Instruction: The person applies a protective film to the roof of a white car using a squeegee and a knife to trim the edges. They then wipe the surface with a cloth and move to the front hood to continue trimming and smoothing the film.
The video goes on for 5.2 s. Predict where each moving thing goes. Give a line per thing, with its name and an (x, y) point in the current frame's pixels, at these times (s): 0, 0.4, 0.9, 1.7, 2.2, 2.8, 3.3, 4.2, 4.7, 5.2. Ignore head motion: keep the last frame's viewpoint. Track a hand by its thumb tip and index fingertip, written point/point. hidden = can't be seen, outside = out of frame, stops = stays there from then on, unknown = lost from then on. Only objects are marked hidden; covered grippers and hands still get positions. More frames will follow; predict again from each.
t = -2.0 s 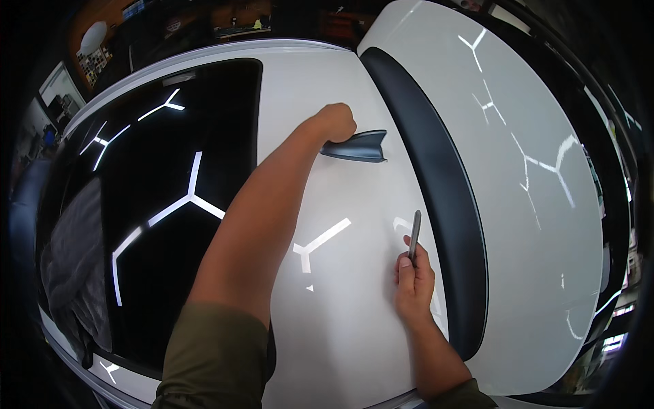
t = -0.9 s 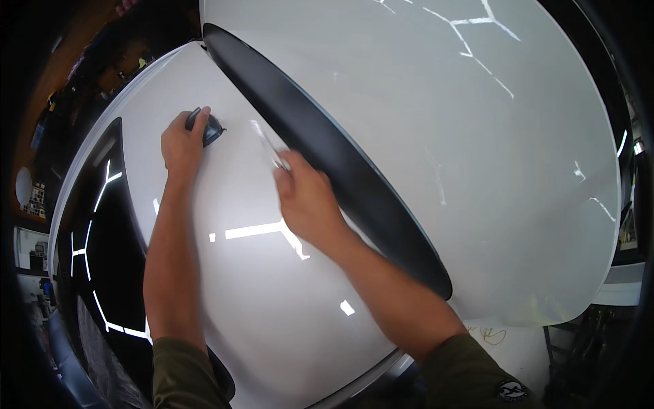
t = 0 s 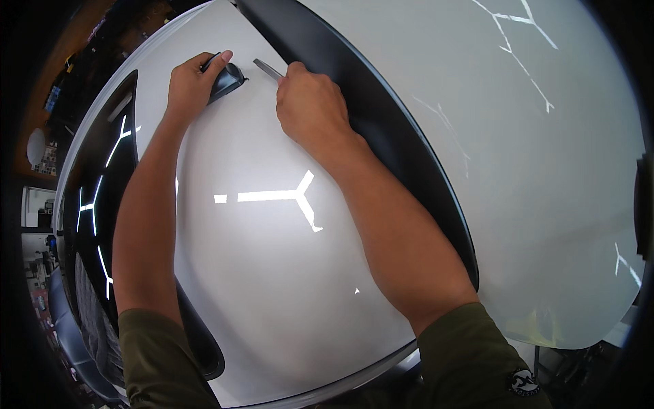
silver utility knife: (276, 75) (278, 81) (280, 104) (257, 116) (303, 70) (265, 134) (283, 155) stops
left hand: (229, 51)/(218, 64) (218, 66)/(209, 73) (225, 68)/(216, 86) (225, 76)/(216, 81) (246, 75)/(229, 66) (236, 67)/(225, 73) (241, 61)/(233, 56) (234, 60)/(228, 63) (175, 202)/(165, 186) (173, 319)/(156, 308)
right hand: (284, 93)/(296, 89) (289, 100)/(297, 94) (292, 112)/(291, 100) (271, 125)/(267, 110) (308, 89)/(317, 86) (278, 142)/(273, 126) (261, 76)/(270, 73) (253, 83)/(268, 80) (263, 64)/(268, 62) (261, 61)/(267, 60)

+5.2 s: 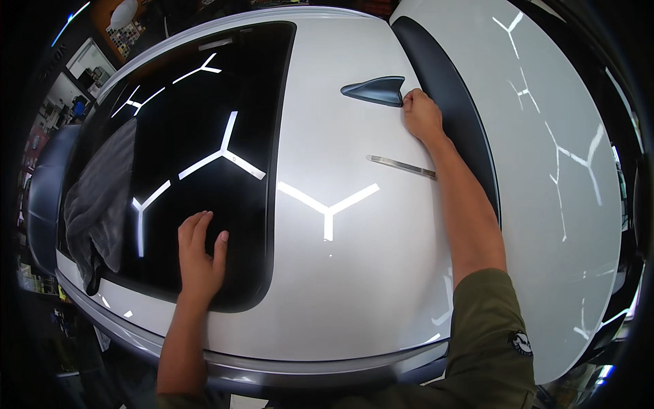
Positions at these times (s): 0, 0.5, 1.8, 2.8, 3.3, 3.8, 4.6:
left hand: (221, 235)/(211, 215) (223, 232)/(211, 212) (302, 364)/(300, 339) (295, 343)/(287, 315) (298, 347)/(291, 317) (299, 350)/(294, 321) (320, 375)/(319, 353)
right hand: (407, 99)/(408, 100) (412, 98)/(411, 98) outside outside outside outside outside

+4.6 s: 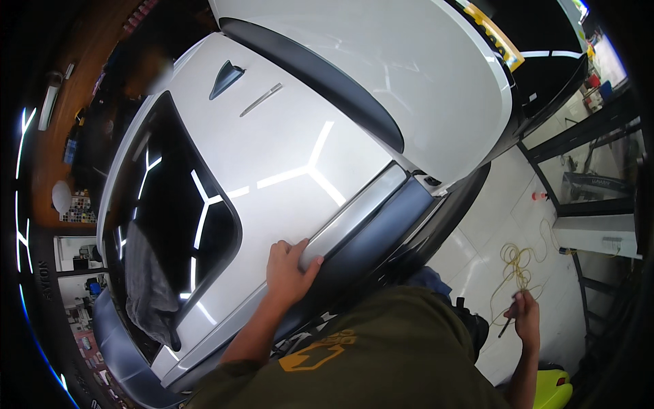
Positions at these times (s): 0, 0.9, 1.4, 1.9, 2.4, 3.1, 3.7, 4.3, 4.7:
angled metal tweezers: (510, 318) (259, 70) (254, 70) (250, 78) (251, 76) (244, 79) (250, 72) (250, 71) (254, 62)
left hand: (319, 260)/(305, 242) (232, 61)/(220, 67) (230, 60)/(222, 70) (229, 63)/(222, 73) (229, 61)/(222, 71) stops
right hand: (519, 294)/(513, 300) (271, 68)/(267, 69) (265, 69)/(262, 70) (262, 78)/(259, 80) (257, 73)/(259, 74) (253, 76)/(256, 77) (256, 71)/(260, 72) (257, 67)/(260, 68) (261, 61)/(266, 62)

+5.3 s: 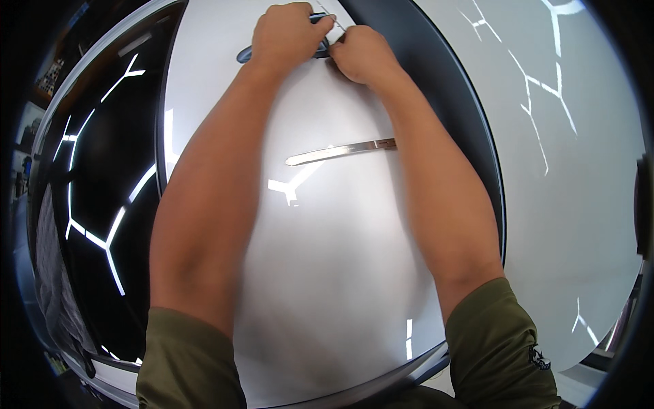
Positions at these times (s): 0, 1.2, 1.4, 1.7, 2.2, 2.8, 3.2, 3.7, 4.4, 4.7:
angled metal tweezers: (341, 29) (362, 50) (352, 69) (337, 62) (345, 45) (332, 51) (331, 50) (331, 57) (335, 59) (330, 49)
left hand: (336, 19)/(308, 27) (333, 22)/(307, 17) (324, 20)/(299, 18) (317, 20)/(292, 17) stops
right hand: (336, 52)/(344, 52) (380, 64)/(374, 63) (376, 83)/(365, 77) (360, 86)/(350, 79) (359, 71)/(351, 68) (348, 77)/(340, 78) (346, 75)/(339, 76) (350, 77)/(341, 78) (356, 74)/(347, 73) (347, 66)/(339, 66)

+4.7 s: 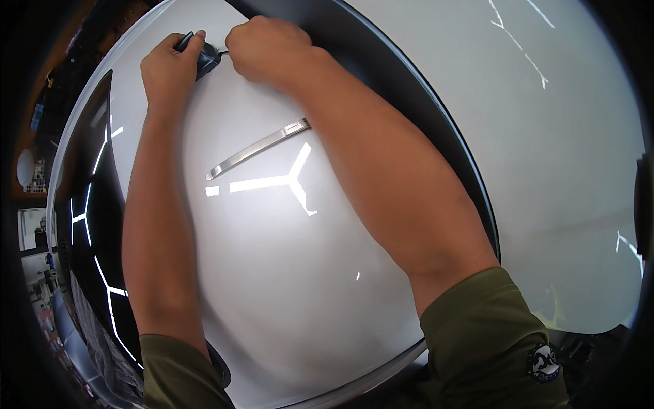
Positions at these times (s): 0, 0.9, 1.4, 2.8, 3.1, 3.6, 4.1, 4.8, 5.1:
angled metal tweezers: (226, 52) (224, 53) (236, 48) (240, 52) (237, 60) (233, 46) (266, 118) stops
left hand: (204, 34)/(189, 44) (207, 31)/(191, 42) (207, 31)/(195, 40) (209, 30)/(194, 39) (206, 30)/(192, 40) (213, 28)/(197, 39) (229, 21)/(213, 38) (219, 24)/(207, 39) (218, 24)/(209, 38)
right hand: (248, 58)/(245, 60) (252, 57)/(247, 58) (268, 57)/(258, 57) (270, 55)/(251, 51) (262, 57)/(243, 56) (250, 52)/(250, 51) (252, 56)/(257, 55) (239, 54)/(251, 49) (241, 56)/(253, 47)

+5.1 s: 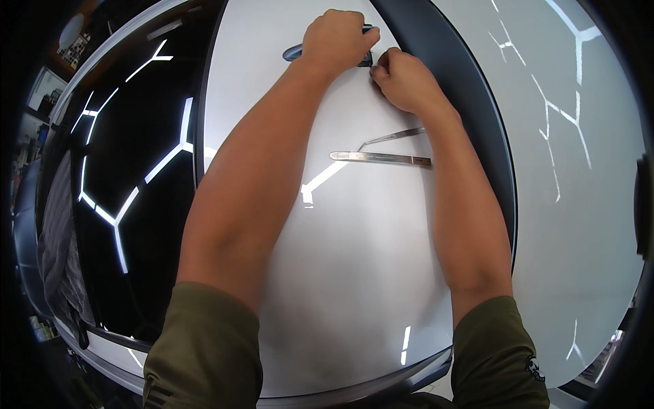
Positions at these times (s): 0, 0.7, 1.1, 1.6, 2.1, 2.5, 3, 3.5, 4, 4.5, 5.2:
silver utility knife: (382, 158) (382, 158) (382, 158) (384, 172) (169, 112) (172, 125) stops
left hand: (374, 31)/(354, 35) (372, 28)/(355, 33) (378, 34)/(353, 36) (378, 196)/(377, 175) (169, 119)/(161, 113) (352, 42)/(330, 20) (374, 29)/(348, 38) (362, 65)/(377, 58) (347, 66)/(351, 60) (344, 41)/(324, 25) (362, 36)/(330, 45)
right hand: (376, 69)/(384, 67) (375, 64)/(379, 66) (378, 64)/(378, 62) (368, 70)/(365, 69) (373, 65)/(372, 60) (368, 64)/(363, 64) (370, 69)/(371, 69) (403, 52)/(399, 53) (378, 27)/(374, 24) (338, 5)/(336, 20) (366, 70)/(374, 69)

